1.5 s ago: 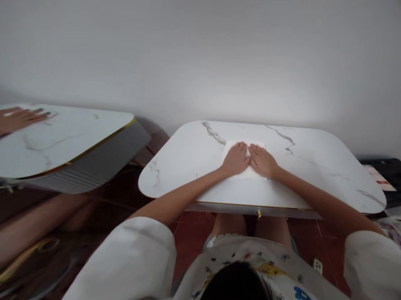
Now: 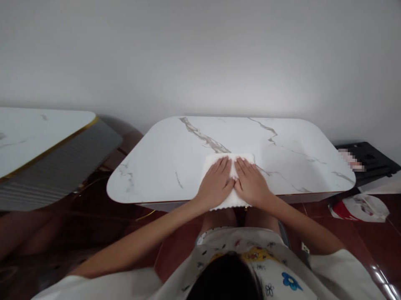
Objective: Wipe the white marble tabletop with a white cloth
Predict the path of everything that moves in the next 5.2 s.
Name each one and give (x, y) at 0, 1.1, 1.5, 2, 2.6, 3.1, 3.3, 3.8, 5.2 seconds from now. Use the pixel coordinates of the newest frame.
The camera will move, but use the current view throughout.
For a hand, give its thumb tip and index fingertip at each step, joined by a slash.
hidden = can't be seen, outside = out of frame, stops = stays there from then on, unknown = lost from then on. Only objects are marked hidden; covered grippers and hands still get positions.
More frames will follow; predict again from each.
white cloth: (231, 180) (250, 125) (264, 127) (260, 159) (286, 169) (263, 133) (264, 125) (280, 134) (288, 137)
left hand: (233, 176)/(232, 160) (252, 122)/(252, 116) (265, 124)/(267, 119) (262, 157)/(263, 145) (290, 160)/(285, 151) (267, 126)/(266, 122) (268, 120)/(265, 117) (283, 129)/(282, 124) (295, 132)/(293, 125)
right hand: (238, 178)/(236, 161) (255, 123)/(253, 116) (268, 126)/(269, 119) (268, 158)/(266, 145) (292, 164)/(286, 150) (268, 129)/(266, 123) (269, 122)/(266, 117) (284, 131)/(283, 124) (296, 134)/(290, 125)

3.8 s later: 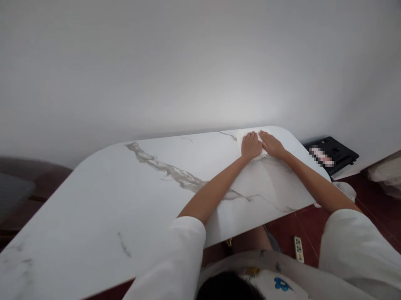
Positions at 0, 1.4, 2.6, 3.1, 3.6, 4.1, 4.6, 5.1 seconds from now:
white cloth: (256, 145) (265, 146) (309, 172) (246, 210) (66, 275) (78, 185) (135, 147) (135, 175)
left hand: (258, 141)/(257, 134) (271, 142)/(268, 134) (317, 175)/(310, 160) (250, 212)/(250, 190) (56, 263)/(86, 226) (72, 176)/(87, 164) (125, 140)/(135, 137) (129, 169)/(139, 157)
right hand: (260, 142)/(257, 133) (272, 142)/(265, 134) (319, 172)/(307, 160) (254, 211)/(248, 188) (54, 291)/(76, 239) (66, 189)/(82, 165) (124, 145)/(129, 135) (128, 176)/(137, 158)

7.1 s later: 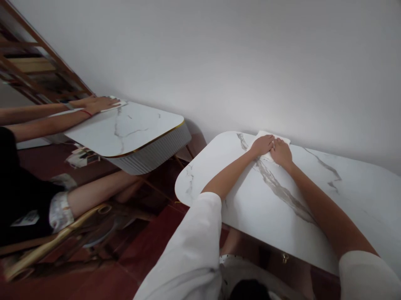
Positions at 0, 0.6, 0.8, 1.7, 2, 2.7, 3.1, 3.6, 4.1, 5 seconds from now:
white cloth: (273, 148) (252, 188) (254, 209) (276, 153) (282, 148) (289, 180) (299, 230) (308, 182) (301, 152) (322, 231)
left hand: (272, 142)/(274, 138) (254, 182)/(258, 171) (255, 201)/(259, 185) (279, 150)/(282, 145) (286, 143)/(286, 142) (293, 175)/(295, 165) (300, 220)/(304, 200) (312, 177)/(313, 168) (306, 149)/(306, 143) (329, 227)/(331, 206)
right hand: (272, 147)/(275, 139) (253, 190)/(258, 174) (256, 211)/(259, 189) (280, 154)/(280, 144) (286, 147)/(285, 139) (296, 182)/(297, 168) (311, 234)/(308, 208) (314, 181)/(312, 167) (308, 152)/(305, 143) (335, 233)/(331, 208)

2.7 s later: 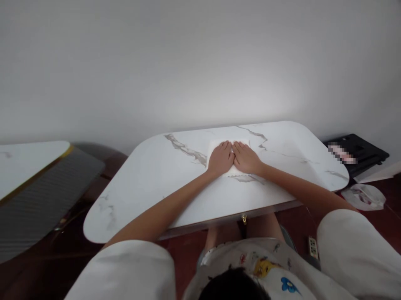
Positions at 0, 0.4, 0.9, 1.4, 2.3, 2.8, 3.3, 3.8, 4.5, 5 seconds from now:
white cloth: (230, 157) (245, 193) (246, 152) (236, 130) (260, 183) (274, 161) (254, 131) (268, 134) (295, 181) (284, 148)
left hand: (231, 152)/(232, 143) (243, 185)/(244, 168) (246, 147)/(246, 139) (238, 126)/(237, 121) (263, 178)/(261, 163) (279, 155)/(276, 144) (258, 128)/(255, 121) (272, 130)/(269, 123) (300, 177)/(297, 162) (289, 142)/(286, 134)
right hand: (234, 157)/(233, 145) (252, 191)/(246, 172) (249, 150)/(246, 139) (241, 128)/(237, 121) (267, 180)/(261, 164) (282, 157)/(275, 145) (260, 129)/(254, 122) (274, 131)/(269, 124) (304, 178)/(296, 162) (292, 144)/(285, 135)

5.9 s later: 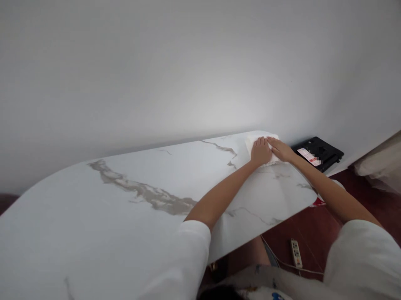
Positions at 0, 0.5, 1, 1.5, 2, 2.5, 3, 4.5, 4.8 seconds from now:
white cloth: (264, 149) (293, 191) (283, 150) (247, 138) (162, 155) (40, 201) outside (124, 189) (65, 262)
left hand: (268, 148)/(266, 139) (300, 187)/(294, 170) (285, 146)/(287, 142) (247, 134)/(249, 131) (159, 151)/(166, 143) (33, 199)/(53, 180) outside (120, 183)/(128, 168) (64, 254)/(80, 221)
right hand: (270, 148)/(263, 139) (303, 188)/(293, 171) (289, 148)/(283, 141) (251, 136)/(249, 129) (162, 152)/(164, 144) (30, 200)/(49, 178) outside (118, 188)/(128, 168) (62, 262)/(80, 222)

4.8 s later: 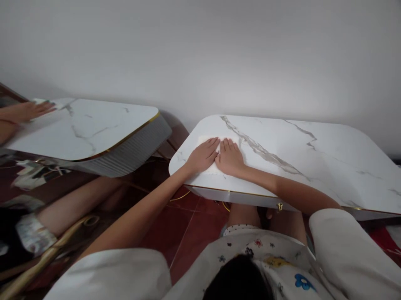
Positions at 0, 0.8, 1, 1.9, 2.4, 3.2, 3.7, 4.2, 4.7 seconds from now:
white cloth: (216, 156) (241, 141) (237, 128) (236, 153) (259, 171) (257, 122) (271, 139) (269, 179) (279, 152)
left hand: (218, 151)/(222, 141) (242, 137)/(243, 129) (238, 124)/(239, 119) (237, 150)/(239, 140) (259, 167)/(258, 153) (257, 119)/(259, 114) (271, 135)/(273, 127) (270, 176)/(270, 160) (282, 149)/(281, 139)
right hand: (218, 154)/(223, 141) (244, 139)/(244, 129) (240, 126)/(241, 118) (239, 153)/(241, 140) (263, 170)/(260, 154) (260, 121)/(260, 114) (273, 137)/(275, 128) (274, 179)/(272, 161) (284, 152)/(282, 140)

